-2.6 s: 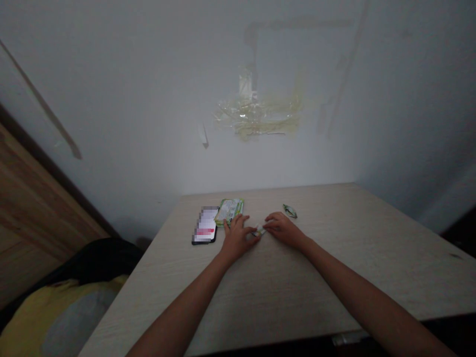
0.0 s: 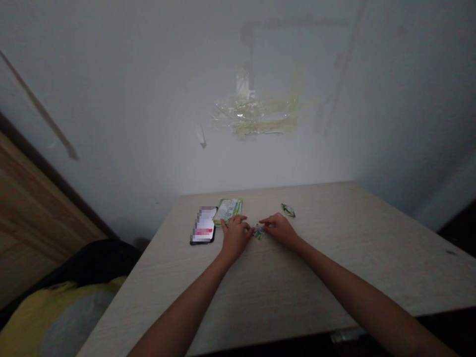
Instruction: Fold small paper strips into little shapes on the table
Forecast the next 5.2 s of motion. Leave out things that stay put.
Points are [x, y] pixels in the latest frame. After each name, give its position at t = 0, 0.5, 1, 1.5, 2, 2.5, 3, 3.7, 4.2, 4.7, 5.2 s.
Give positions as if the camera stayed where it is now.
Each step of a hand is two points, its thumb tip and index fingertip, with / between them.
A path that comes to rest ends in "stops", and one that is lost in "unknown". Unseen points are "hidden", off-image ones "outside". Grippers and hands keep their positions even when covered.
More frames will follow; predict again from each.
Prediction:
left hand: [252, 229]/[251, 232] [252, 230]/[250, 233] [253, 230]/[254, 227] [256, 231]/[255, 230] [256, 233]/[257, 231] [257, 236]/[258, 234] [259, 238]/[260, 234] [252, 231]/[253, 229] [254, 233]/[254, 232] stops

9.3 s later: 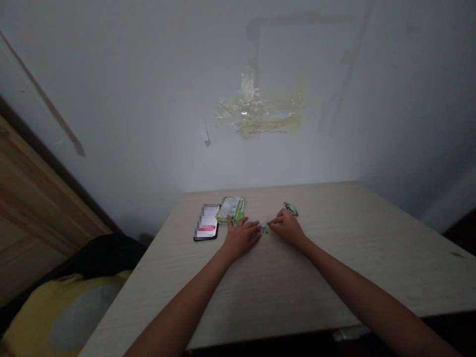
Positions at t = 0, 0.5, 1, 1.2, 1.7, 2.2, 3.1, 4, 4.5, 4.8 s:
right hand: [270, 223]/[269, 223] [272, 223]/[269, 222] [268, 228]/[263, 227] [268, 230]/[263, 228] [267, 230]/[266, 229] [269, 225]/[266, 223] [268, 227]/[264, 226] [267, 227]/[263, 226] [267, 231]/[263, 231] [267, 235]/[262, 236]

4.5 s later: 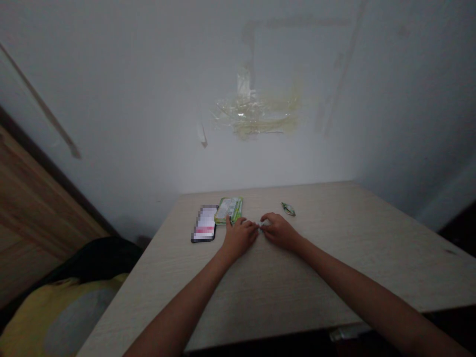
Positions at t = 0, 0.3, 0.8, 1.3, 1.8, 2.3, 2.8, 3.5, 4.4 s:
right hand: [265, 232]/[261, 232] [265, 235]/[260, 237] [266, 227]/[262, 225] [263, 229]/[261, 223] [264, 229]/[262, 222] [262, 229]/[263, 226] [270, 226]/[264, 226] [264, 232]/[262, 230] [265, 227]/[265, 228]

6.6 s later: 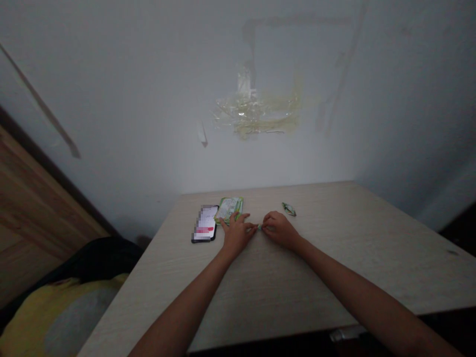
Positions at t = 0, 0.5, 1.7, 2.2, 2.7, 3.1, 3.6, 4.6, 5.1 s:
right hand: [264, 229]/[262, 230] [265, 232]/[260, 233] [265, 233]/[262, 234] [267, 231]/[266, 231] [268, 227]/[264, 227] [270, 224]/[265, 225] [270, 226]/[264, 227] [269, 225]/[266, 223] [269, 221]/[268, 221]

